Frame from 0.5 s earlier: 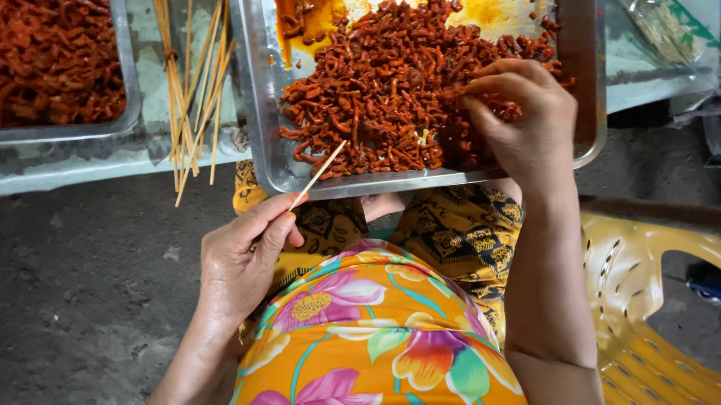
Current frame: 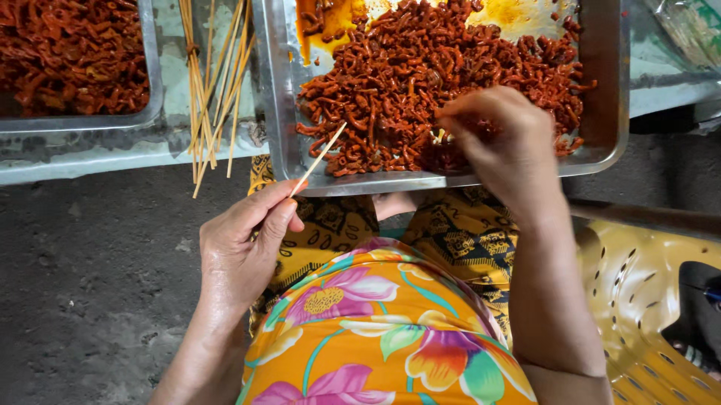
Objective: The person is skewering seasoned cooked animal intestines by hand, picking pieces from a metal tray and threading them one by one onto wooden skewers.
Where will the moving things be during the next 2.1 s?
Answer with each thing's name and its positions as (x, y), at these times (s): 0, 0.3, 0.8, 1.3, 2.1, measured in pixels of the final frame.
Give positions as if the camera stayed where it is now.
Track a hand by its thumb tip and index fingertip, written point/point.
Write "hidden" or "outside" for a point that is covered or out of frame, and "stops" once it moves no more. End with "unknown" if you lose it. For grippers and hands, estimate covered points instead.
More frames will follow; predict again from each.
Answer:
right hand: (446, 120)/(450, 108) (416, 120)/(413, 103) (518, 118)/(517, 100) (499, 119)/(491, 95) (417, 120)/(420, 105)

